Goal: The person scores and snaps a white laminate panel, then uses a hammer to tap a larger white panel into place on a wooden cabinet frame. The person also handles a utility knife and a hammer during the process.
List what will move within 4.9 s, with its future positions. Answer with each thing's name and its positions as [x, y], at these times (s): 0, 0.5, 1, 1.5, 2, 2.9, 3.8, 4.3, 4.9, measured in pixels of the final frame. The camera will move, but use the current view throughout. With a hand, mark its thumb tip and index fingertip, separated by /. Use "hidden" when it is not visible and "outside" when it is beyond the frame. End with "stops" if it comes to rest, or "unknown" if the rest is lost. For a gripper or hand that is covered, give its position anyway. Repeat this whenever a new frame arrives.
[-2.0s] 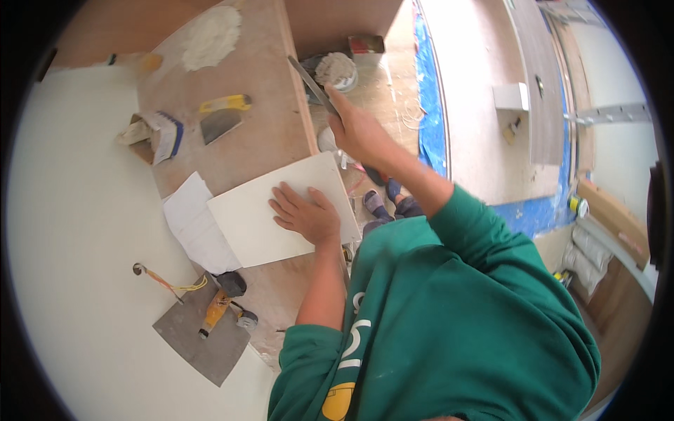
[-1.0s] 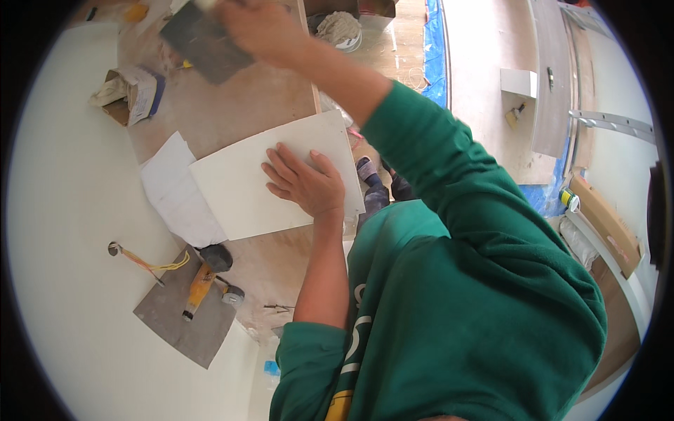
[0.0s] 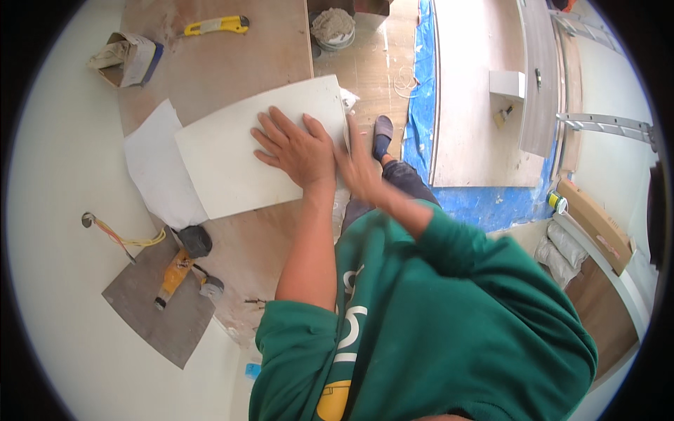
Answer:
dark sanding block: [347, 135] [354, 158] [351, 163] [352, 176] [351, 169] [348, 147] [373, 36] [231, 53] [231, 53]
small white laminate panel: [263, 147] [263, 147] [263, 147] [263, 147] [263, 147] [263, 147] [263, 147] [260, 161] [271, 144]
right hand: [334, 143]/[350, 112] [342, 163]/[354, 132] [340, 167]/[352, 132] [339, 178]/[352, 140] [337, 175]/[352, 137] [336, 151]/[350, 116] [353, 47]/[353, 27] [303, 118]/[271, 85] [382, 212]/[354, 219]

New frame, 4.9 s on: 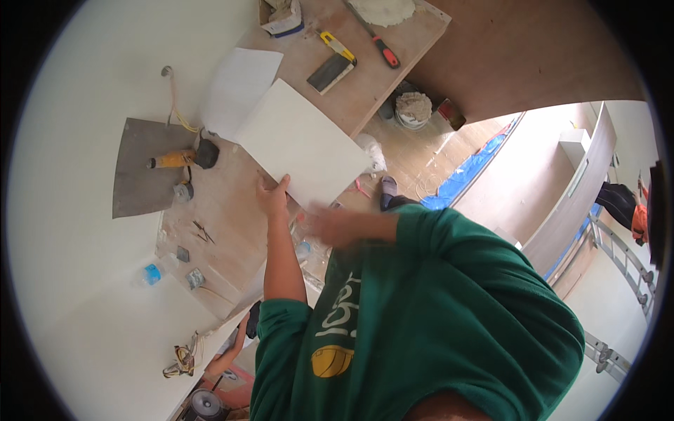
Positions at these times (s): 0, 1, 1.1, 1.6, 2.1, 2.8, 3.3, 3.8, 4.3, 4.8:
small white laminate panel: [303, 145] [300, 148] [299, 148] [284, 173] [293, 202] [288, 154] [290, 150] [300, 152] [300, 152] hidden
long white and wood-grain door panel: [577, 195] [577, 195] [577, 195] [577, 195] [577, 195] [577, 195] [577, 195] [577, 195] [577, 195] [548, 246]
left hand: [288, 177]/[265, 177] [324, 212]/[311, 206] [322, 213]/[313, 211] [271, 239]/[276, 235] [238, 242]/[241, 236] [247, 162]/[234, 155] [295, 171]/[287, 159] [445, 286]/[445, 274] [483, 263]/[478, 255] [476, 298]/[470, 293]
right hand: [329, 245]/[309, 233] [353, 154]/[354, 142] [352, 155]/[355, 144] [321, 186]/[323, 179] [303, 252]/[305, 241] [367, 235]/[372, 234] [444, 309]/[441, 308] [586, 336]/[597, 332] [492, 346]/[487, 345] [497, 322]/[493, 322]

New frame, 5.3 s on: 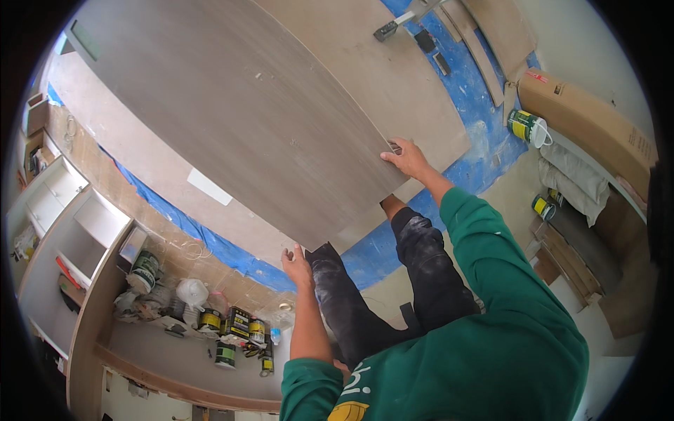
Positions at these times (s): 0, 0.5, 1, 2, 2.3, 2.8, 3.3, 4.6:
long white and wood-grain door panel: [237, 100] [246, 106] [210, 69] [221, 72] [183, 115] [166, 148] [217, 158] [70, 105]
left hand: [295, 244]/[286, 248] [282, 231]/[292, 230] [286, 228]/[293, 228] [329, 192]/[346, 189] [310, 276]/[324, 244] [305, 321]/[294, 318] [272, 278]/[272, 274] [330, 338]/[329, 332]
right hand: [383, 156]/[390, 145] [391, 147]/[388, 153] [382, 166]/[387, 162] [403, 302]/[414, 287] [366, 334]/[377, 308] [329, 205]/[338, 201] [365, 181]/[371, 184] [443, 205]/[437, 204]

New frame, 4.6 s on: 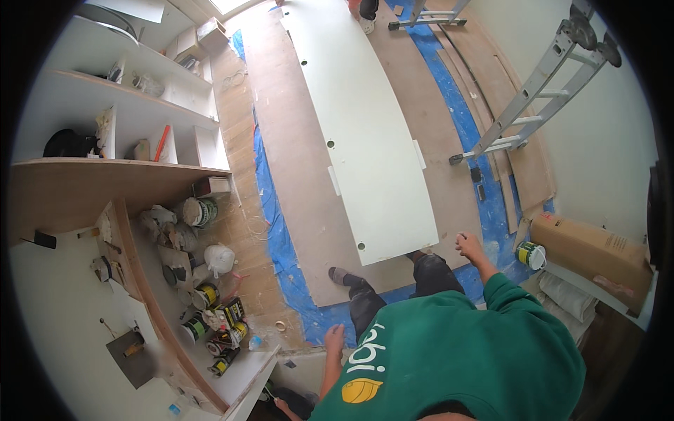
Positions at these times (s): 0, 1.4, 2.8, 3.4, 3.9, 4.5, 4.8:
claw hammer with orange handle: [161, 144] [161, 144] [161, 144] [168, 153] [159, 172] [172, 124] [233, 66]
left hand: [340, 327]/[338, 327] [229, 316]/[235, 316] [170, 139]/[176, 141] [165, 149]/[172, 153] [155, 165]/[155, 166] [171, 133]/[167, 135] [203, 85]/[203, 87]
right hand: [457, 239]/[453, 242] [309, 203]/[315, 202] [323, 193]/[329, 196] [237, 230]/[249, 238] [229, 189]/[240, 196] [258, 156]/[266, 160] [251, 106]/[249, 112]

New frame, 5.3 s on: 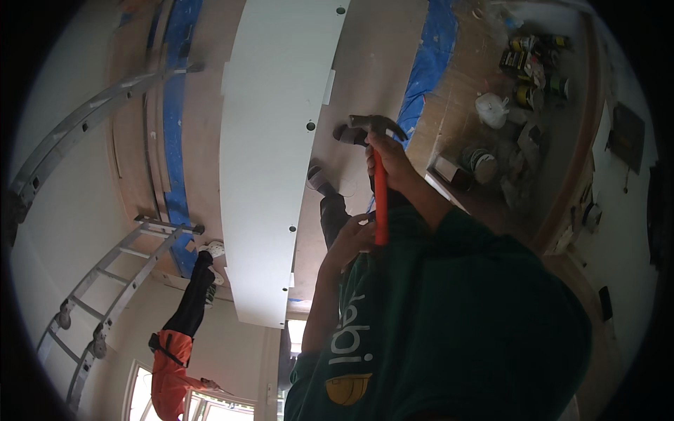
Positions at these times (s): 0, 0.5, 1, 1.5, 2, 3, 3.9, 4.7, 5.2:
claw hammer with orange handle: [379, 179] [349, 176] [326, 174] [326, 169] [325, 160] [332, 127] [341, 105] [343, 91] [348, 80]
left hand: [368, 227]/[363, 216] [303, 119]/[289, 106] [316, 107]/[292, 88] [317, 106]/[294, 88] [316, 107]/[292, 89] [315, 110]/[291, 93] [314, 111]/[290, 95] unknown
right hand: [372, 137]/[367, 145] [354, 149]/[349, 156] [337, 148]/[331, 156] [332, 144]/[328, 152] [333, 134]/[329, 143] [338, 104]/[335, 113] [345, 81]/[343, 90] [350, 64]/[347, 73] [352, 55]/[350, 63]

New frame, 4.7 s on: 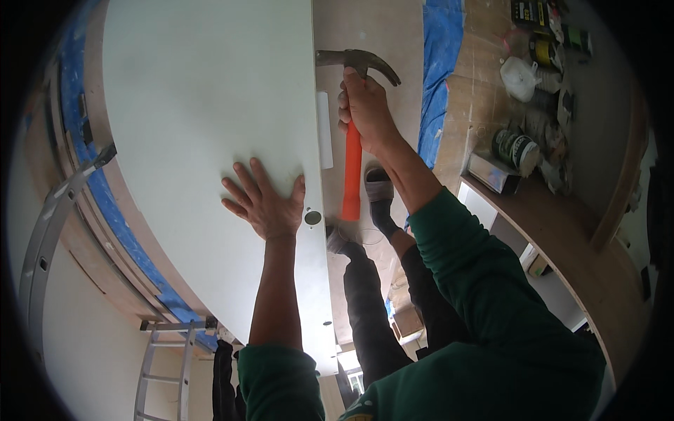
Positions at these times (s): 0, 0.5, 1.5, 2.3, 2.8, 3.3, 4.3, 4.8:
claw hammer with orange handle: [354, 135] [359, 109] [356, 43] [370, 305] [353, 321] [353, 342] [465, 353] [487, 335]
right hand: [350, 69]/[347, 88] [347, 46]/[346, 66] outside/[346, 3] [358, 271]/[358, 278] [349, 295]/[348, 301] [349, 316]/[347, 322] [461, 356]/[461, 350] [476, 350]/[479, 341]

